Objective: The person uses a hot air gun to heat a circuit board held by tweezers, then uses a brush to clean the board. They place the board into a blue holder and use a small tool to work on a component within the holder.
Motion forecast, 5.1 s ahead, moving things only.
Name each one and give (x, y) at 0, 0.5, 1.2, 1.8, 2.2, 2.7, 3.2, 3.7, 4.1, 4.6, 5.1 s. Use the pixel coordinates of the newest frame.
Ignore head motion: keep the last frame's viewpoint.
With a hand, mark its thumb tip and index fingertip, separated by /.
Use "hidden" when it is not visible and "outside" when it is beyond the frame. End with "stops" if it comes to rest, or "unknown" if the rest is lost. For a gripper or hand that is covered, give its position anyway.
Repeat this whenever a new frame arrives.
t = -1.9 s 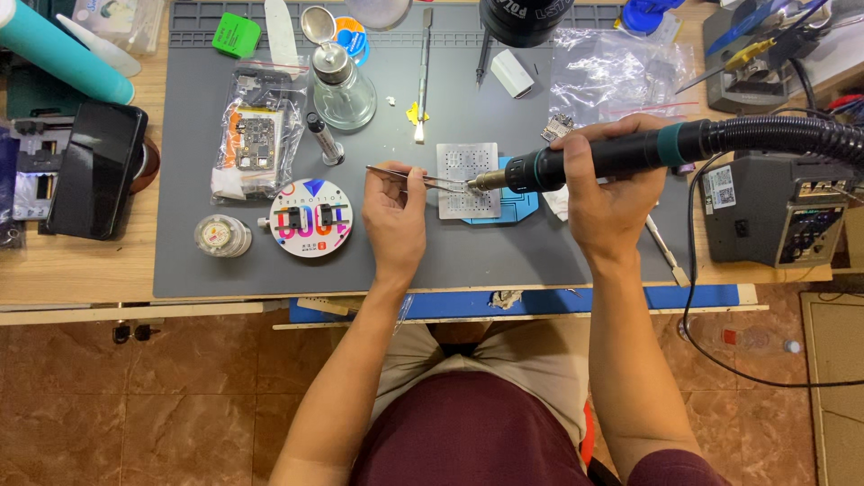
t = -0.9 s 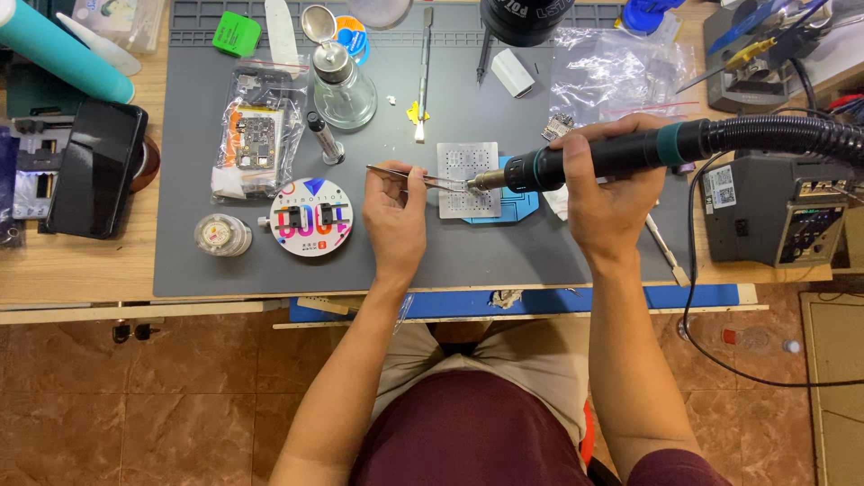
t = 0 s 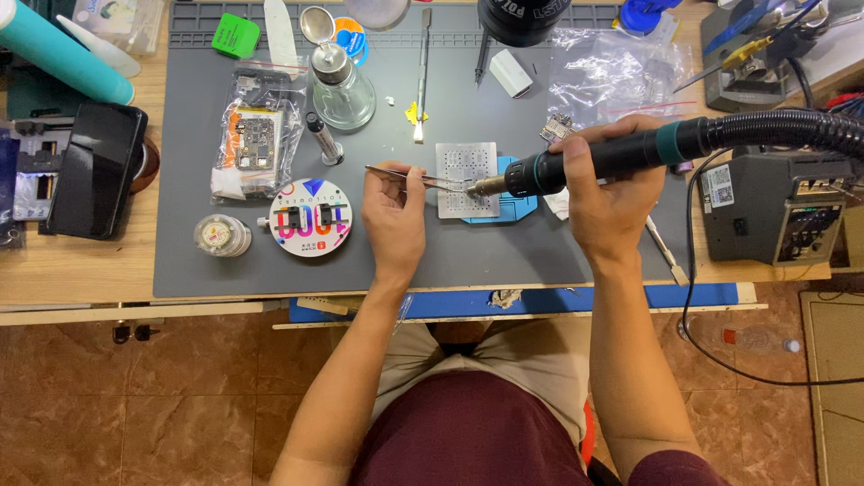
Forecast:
black hot air gun: (607, 158) (607, 153) (607, 151) (611, 152) (614, 151) (610, 153) (610, 153) (645, 163) (839, 172) outside outside
right hand: (569, 131)/(605, 126) (570, 128)/(606, 124) (573, 127)/(610, 122) (577, 124)/(612, 120) (577, 126)/(612, 121) (573, 129)/(610, 123) (577, 128)/(613, 124) (620, 140)/(657, 135) outside unknown

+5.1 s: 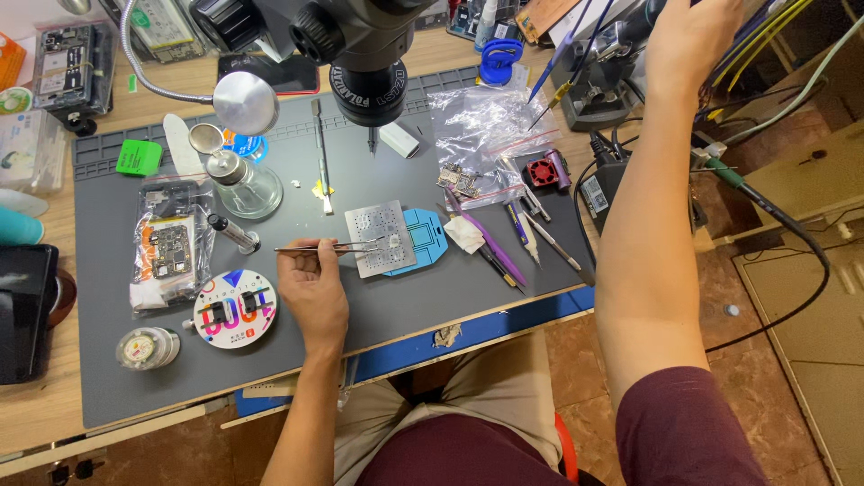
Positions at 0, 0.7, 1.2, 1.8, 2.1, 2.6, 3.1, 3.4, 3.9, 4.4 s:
black hot air gun: (651, 14) (635, 34) (582, 70) stops
black and gold brush-tipped craft knife: (493, 261) (493, 261) (493, 261) (490, 251) (487, 244) (504, 181) (455, 242) (440, 253) (431, 253) (432, 253)
right hand: outside (650, 19)/(676, 17) (517, 197)/(515, 189) (485, 257)/(491, 245) (500, 246)/(502, 237) (493, 206)/(495, 189) (427, 235)/(433, 230) (415, 248)/(413, 243) (408, 248)/(405, 245) (408, 248)/(406, 245)

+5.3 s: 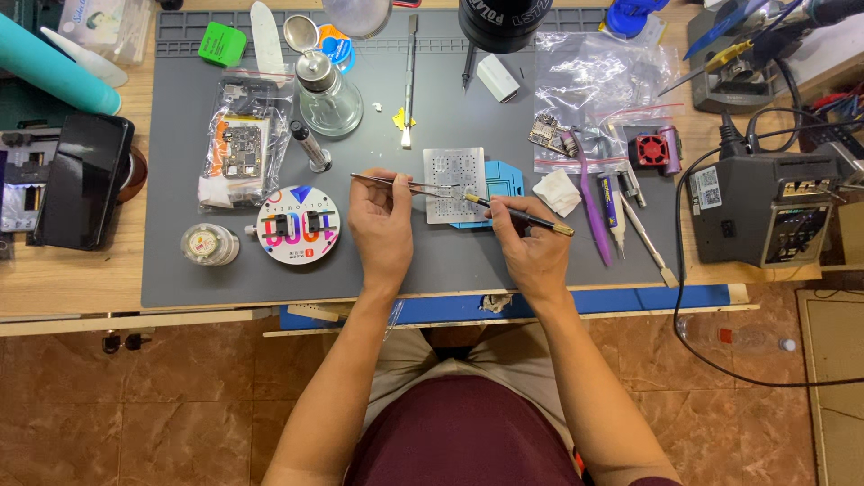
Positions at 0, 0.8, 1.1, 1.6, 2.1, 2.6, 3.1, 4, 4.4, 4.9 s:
metal tweezers: (401, 184) (400, 185) (398, 185) (364, 185) (366, 188) stops
black and gold brush-tipped craft knife: (520, 215) (520, 215) (521, 215) (521, 215) (521, 215) (522, 215) (522, 214) (523, 215) (523, 215) (530, 235)
left hand: (401, 177)/(393, 178) (399, 177)/(391, 178) (398, 178)/(390, 177) (366, 180)/(356, 178) (367, 182)/(358, 180) (369, 182)/(361, 180) stops
right hand: (492, 203)/(491, 201) (494, 202)/(491, 202) (492, 203)/(491, 203) (493, 203)/(491, 200) (493, 202)/(491, 200) (493, 202)/(490, 201) (495, 202)/(492, 199) (495, 203)/(492, 200) (496, 202)/(494, 198) (509, 214)/(505, 201)

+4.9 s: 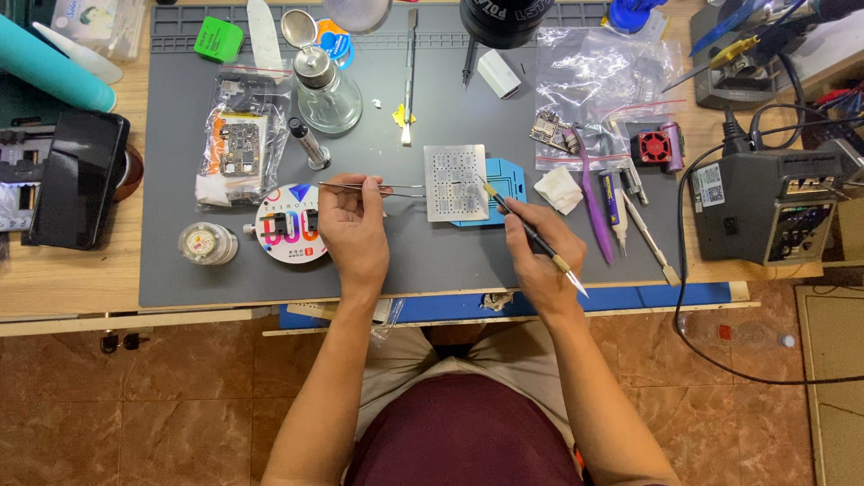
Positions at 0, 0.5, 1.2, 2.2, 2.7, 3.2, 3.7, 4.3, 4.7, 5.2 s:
metal tweezers: (371, 188) (371, 188) (371, 187) (371, 187) (371, 188) (374, 189) (403, 184) (440, 186) (423, 186) (386, 194)
perforated metal stencil: (456, 182) (456, 182) (456, 182) (458, 180) (458, 181) (459, 180) (477, 170) (501, 170) (505, 181) (506, 184)
black and gold brush-tipped craft knife: (532, 234) (529, 246) (528, 246) (519, 232) (507, 256) (506, 237) (519, 223) (535, 221) (541, 223) (549, 230)
left hand: (370, 181)/(364, 181) (371, 180)/(364, 180) (370, 180)/(364, 178) (370, 180)/(363, 179) (371, 180)/(363, 178) (374, 181)/(367, 179) (414, 179)/(407, 176) (447, 182)/(440, 176) (430, 184)/(422, 177) (391, 189)/(387, 183)
right hand: (511, 212)/(506, 199) (507, 225)/(502, 215) (506, 225)/(500, 216) (501, 220)/(499, 199) (493, 240)/(484, 219) (477, 234)/(485, 209) (483, 217)/(498, 202) (507, 209)/(520, 201) (520, 208)/(527, 197) (529, 213)/(535, 194)

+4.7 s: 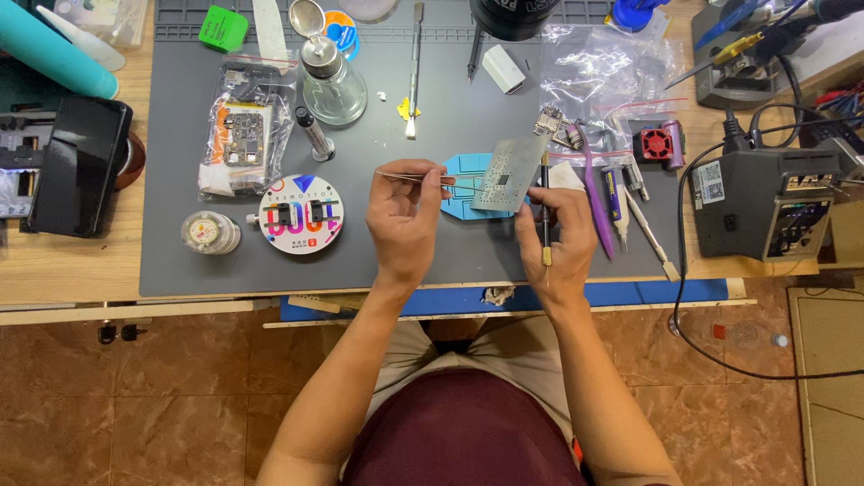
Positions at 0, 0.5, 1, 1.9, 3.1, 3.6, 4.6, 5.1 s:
metal tweezers: (429, 177) (392, 185) (402, 157) (376, 161) stops
perforated metal stencil: (510, 174) (511, 177) (515, 162) (468, 171) (465, 176) (464, 177) (465, 177) (440, 160)
black and gold brush-tipped craft knife: (545, 216) (553, 224) (565, 219) (575, 208) (546, 225) (544, 225) (543, 225) (577, 219)
small black chip: (502, 178) (504, 180) (509, 172) hidden hidden hidden hidden (462, 195)
left hand: (436, 176)/(429, 168) (397, 180)/(394, 173) (412, 188)/(411, 168) (425, 190)/(425, 183) (420, 191)/(422, 183) (419, 191)/(422, 183) (421, 192)/(423, 183) (399, 181)/(398, 174)
right hand: (525, 201)/(532, 190) (533, 207)/(540, 188) (538, 198)/(550, 180) (561, 193)/(554, 174) (529, 209)/(515, 205) (526, 207)/(513, 204) (520, 205)/(508, 201) (569, 206)/(556, 194)

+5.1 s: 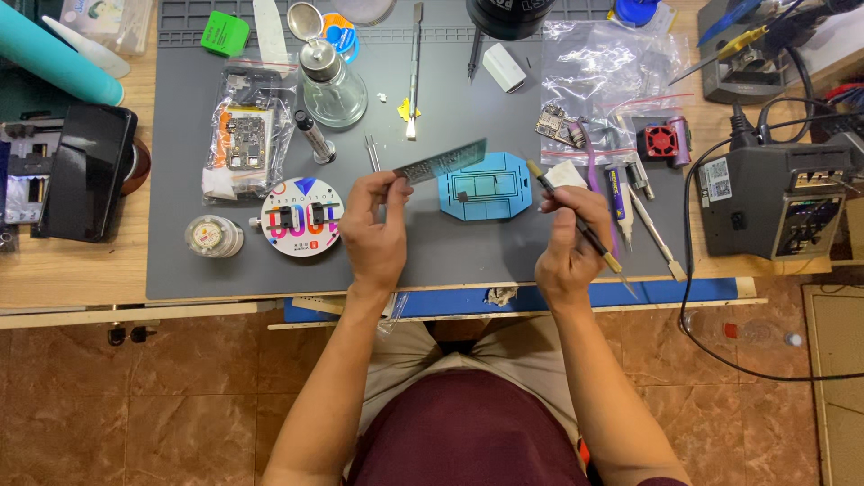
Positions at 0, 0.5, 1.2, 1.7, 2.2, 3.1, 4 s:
perforated metal stencil: (440, 162) (412, 136) stops
black and gold brush-tipped craft knife: (578, 220) (576, 212) (569, 209) (568, 210) (570, 211) (570, 209) (555, 212)
left hand: (398, 183)/(398, 176) (377, 163)/(375, 156) (449, 193)/(448, 177) (459, 203)/(456, 194) (450, 178)/(448, 176) (457, 193)/(451, 185) (467, 194)/(460, 188)
right hand: (569, 207)/(556, 195) (569, 198)/(555, 181) (560, 196)/(546, 179) (558, 195)/(544, 180) (558, 196)/(543, 181) (559, 195)/(548, 177) (542, 193)/(529, 173)

